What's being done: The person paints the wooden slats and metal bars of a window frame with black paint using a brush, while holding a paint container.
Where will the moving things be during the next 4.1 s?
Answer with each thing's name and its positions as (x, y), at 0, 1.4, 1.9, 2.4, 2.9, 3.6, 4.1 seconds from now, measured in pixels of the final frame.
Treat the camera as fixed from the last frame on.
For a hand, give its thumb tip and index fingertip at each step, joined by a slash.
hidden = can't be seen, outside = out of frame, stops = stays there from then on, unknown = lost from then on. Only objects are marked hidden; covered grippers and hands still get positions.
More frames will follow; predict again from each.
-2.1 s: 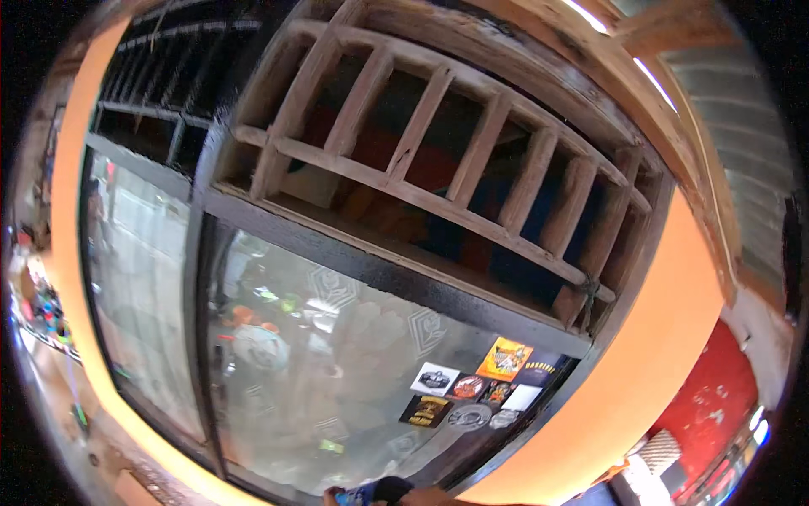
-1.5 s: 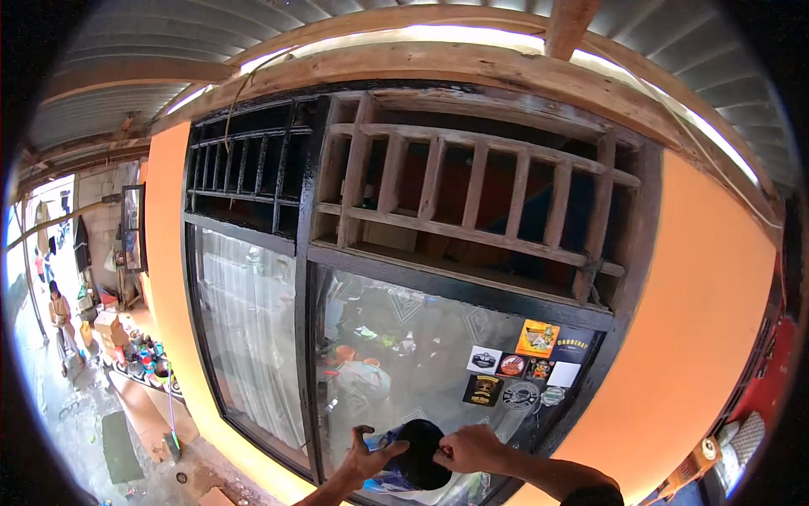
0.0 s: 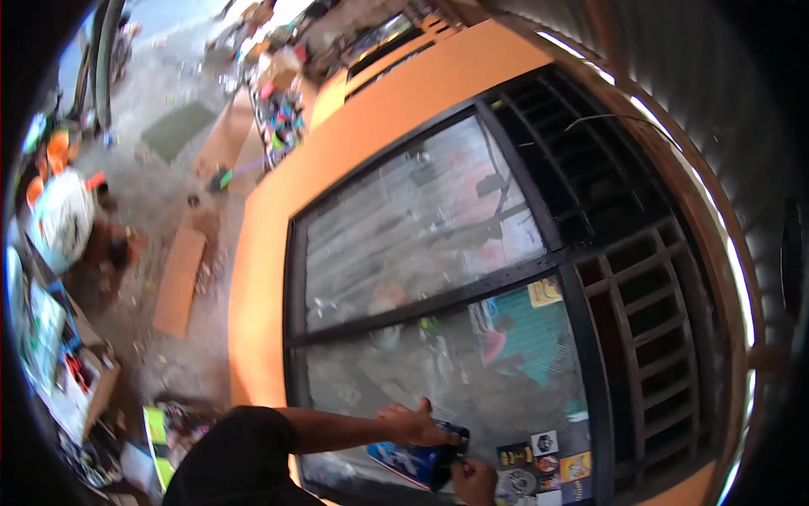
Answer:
blue can of black paint: (420, 455) (446, 406) (422, 395) (420, 426) (428, 427) (419, 429) (416, 436)
paintbrush with red-tipped handle: (460, 460) (705, 376) (703, 362) (701, 362) (708, 366) (716, 370) (713, 354)
left hand: (458, 440)/(417, 403) (479, 374)/(462, 379) (453, 355)/(427, 354) (434, 392)/(412, 399) (438, 393)/(415, 392) (433, 398)/(406, 396) (424, 406)/(397, 400)
right hand: (454, 461)/(464, 464) (703, 387)/(695, 380) (701, 376)/(691, 363) (690, 373)/(697, 375) (705, 393)/(710, 393) (706, 371)/(710, 377) (704, 364)/(709, 367)

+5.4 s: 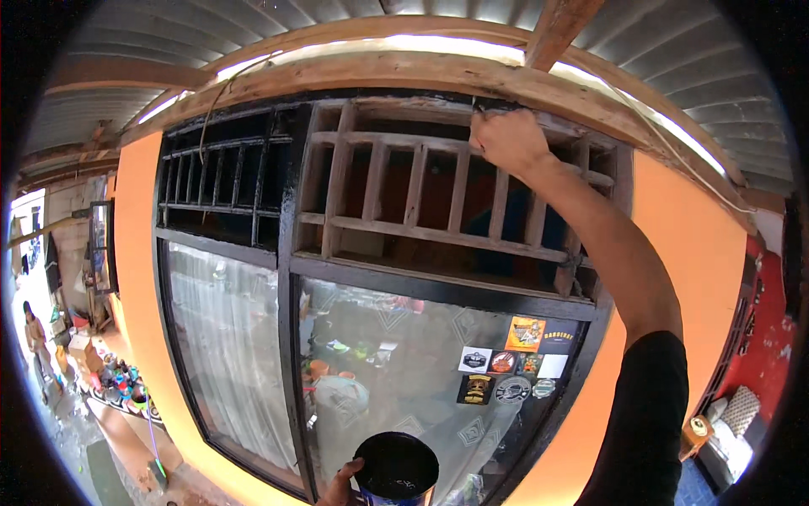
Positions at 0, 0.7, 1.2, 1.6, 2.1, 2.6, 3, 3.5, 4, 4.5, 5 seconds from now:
blue can of black paint: (396, 471) (364, 479) (344, 482) (351, 482) (339, 485) (335, 487) (347, 484) (342, 486) (348, 488) (350, 490) (359, 488)
paintbrush with red-tipped handle: (479, 109) (428, 107) (501, 120) (550, 134) (570, 144) (519, 120) (524, 126) (512, 123) (587, 144) (541, 125) (559, 132)
left hand: (353, 457)/(365, 460) (316, 468)/(335, 477) (300, 474)/(309, 490) (303, 473)/(315, 493) (301, 488)/(295, 469) (297, 488)/(293, 471) (324, 477)/(312, 462) (301, 488)/(299, 472) (304, 481)/(304, 470) (318, 487)/(313, 471) (327, 486)/(326, 471)
right hand: (486, 134)/(492, 129) (422, 106)/(435, 107) (415, 95)/(427, 107) (557, 136)/(539, 142) (583, 144)/(560, 144) (528, 121)/(516, 134) (524, 125)/(520, 140) (509, 124)/(512, 135) (589, 140)/(581, 146) (549, 127)/(537, 135) (569, 133)/(548, 135)

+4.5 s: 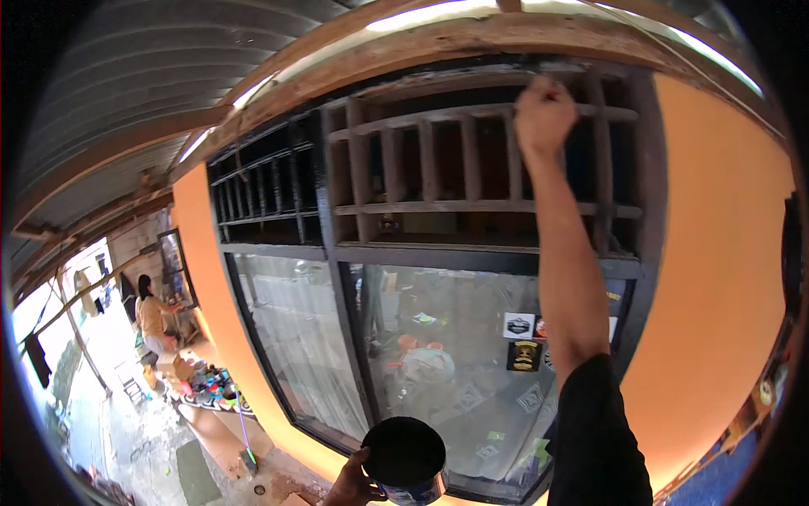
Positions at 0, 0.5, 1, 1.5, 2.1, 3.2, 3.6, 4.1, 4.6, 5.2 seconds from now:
blue can of black paint: (404, 460) (413, 459) (416, 458) (423, 455) (407, 460) (419, 461) (440, 464) (405, 476) (402, 456) (412, 464)
paintbrush with red-tipped handle: (536, 73) (560, 75) (546, 72) (548, 84) (466, 84) (440, 217) (454, 398) (459, 454) (473, 444) (487, 440)
left hand: (373, 457)/(374, 443) (381, 456)/(385, 443) (380, 446)/(395, 446) (386, 444)/(405, 444) (369, 452)/(386, 450) (383, 459)/(384, 456) (405, 455)/(411, 460) (380, 468)/(368, 478) (369, 458)/(361, 462) (386, 470)/(369, 470)
right hand: (543, 73)/(538, 85) (571, 74)/(549, 82) (553, 64)/(537, 84) (548, 82)/(542, 92) (477, 83)/(476, 97) (475, 221)/(477, 223) (463, 398)/(469, 391) (475, 449)/(474, 445) (501, 444)/(501, 440) (506, 439)/(505, 437)

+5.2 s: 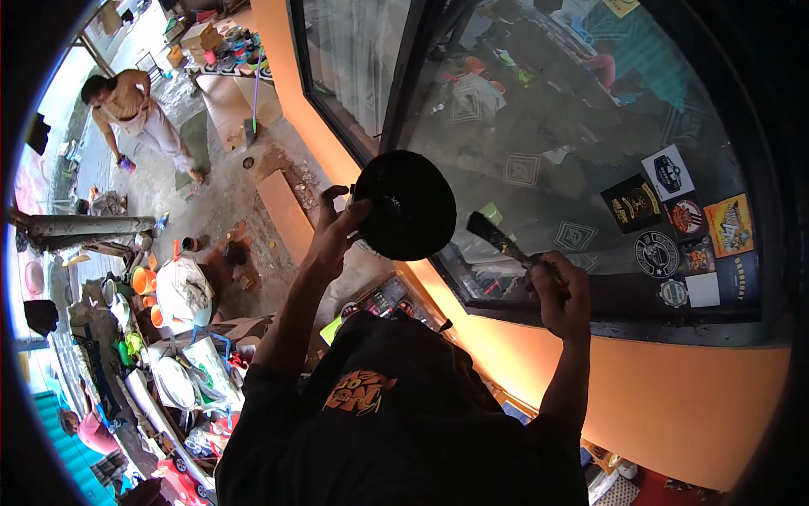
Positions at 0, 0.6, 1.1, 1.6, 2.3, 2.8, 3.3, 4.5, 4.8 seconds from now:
blue can of black paint: (402, 206) (412, 223) (409, 227) (431, 231) (459, 237) (477, 254) (491, 264) (458, 229) (442, 223)
paintbrush with red-tipped handle: (509, 247) hidden hidden hidden (486, 252) (523, 263) (700, 312) hidden hidden
left hand: (365, 201)/(346, 187) (400, 225)/(372, 194) (393, 232)/(368, 203) (417, 231)/(393, 206) (456, 228)/(429, 196) (467, 232)/(444, 207) (483, 235)/(459, 213) (425, 204)/(416, 208) (413, 202)/(410, 197)
right hand: (530, 268)/(530, 263) (419, 239)/(421, 237) (421, 250)/(426, 248) (447, 246)/(451, 247) (474, 259)/(484, 252) (521, 257)/(519, 259) (725, 312)/(725, 306) unknown

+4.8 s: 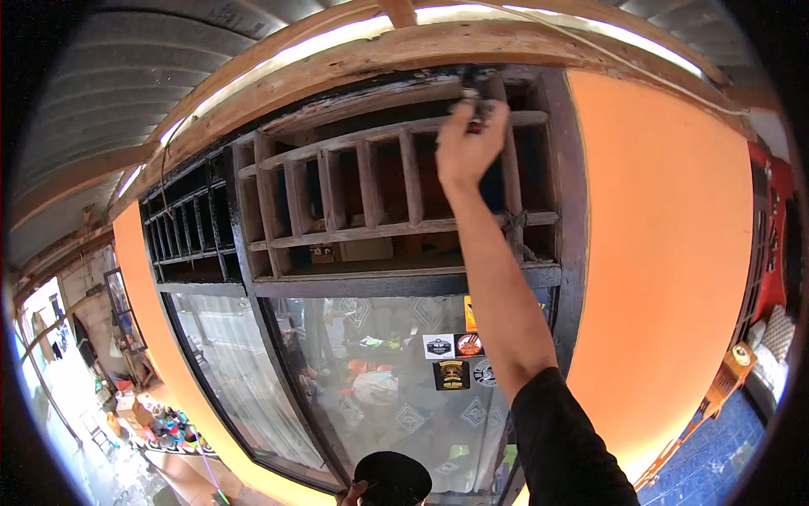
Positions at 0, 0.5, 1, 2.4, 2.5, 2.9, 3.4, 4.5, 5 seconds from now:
blue can of black paint: (392, 482) (368, 485) (366, 489) (385, 478) (391, 475) (384, 423) (399, 429) (396, 430) (402, 433)
paintbrush with red-tipped handle: (473, 96) (521, 99) (530, 92) (561, 94) (570, 96) (558, 90) (561, 97) (564, 96) (545, 96)
left hand: (363, 483)/(364, 483) outside/(339, 490) (341, 498)/(338, 491) (355, 486)/(353, 474) (354, 475)/(356, 467) (335, 403)/(362, 396) (352, 405)/(383, 402) (346, 411)/(376, 405) (352, 414)/(383, 409)
right hand: (469, 102)/(479, 101) (510, 93)/(517, 96) (513, 81)/(516, 83) (546, 83)/(547, 86) (552, 87)/(557, 87) (539, 83)/(538, 84) (546, 88)/(547, 86) (557, 89)/(563, 89) (520, 113)/(538, 108)

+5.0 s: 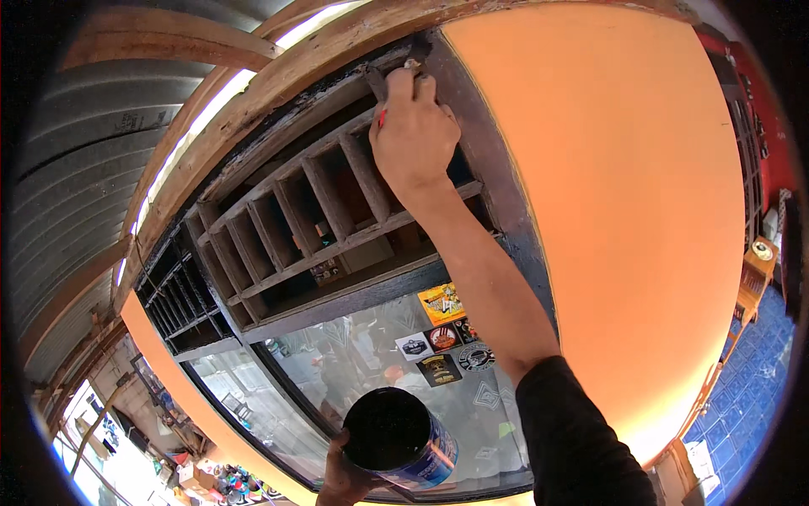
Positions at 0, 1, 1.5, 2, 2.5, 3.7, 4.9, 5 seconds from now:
blue can of black paint: (399, 438) (397, 445) (398, 445) (398, 452) (397, 451) (393, 460) (377, 473) (378, 475)
paintbrush with red-tipped handle: (410, 68) (405, 75) (346, 103) (360, 94) (391, 83) (364, 105) (312, 122) (343, 108)
left hand: (344, 429)/(380, 417) (343, 439)/(376, 426) (344, 442)/(375, 427) (345, 449)/(375, 434) (347, 448)/(379, 436) (347, 460)/(377, 449) (326, 475)/(356, 461) (327, 477)/(356, 464)
right hand: (391, 97)/(405, 84) (406, 81)/(403, 65) (352, 108)/(350, 96) (362, 97)/(367, 80) (375, 80)/(391, 66) (351, 109)/(361, 93) (312, 125)/(323, 114) (337, 111)/(346, 102)

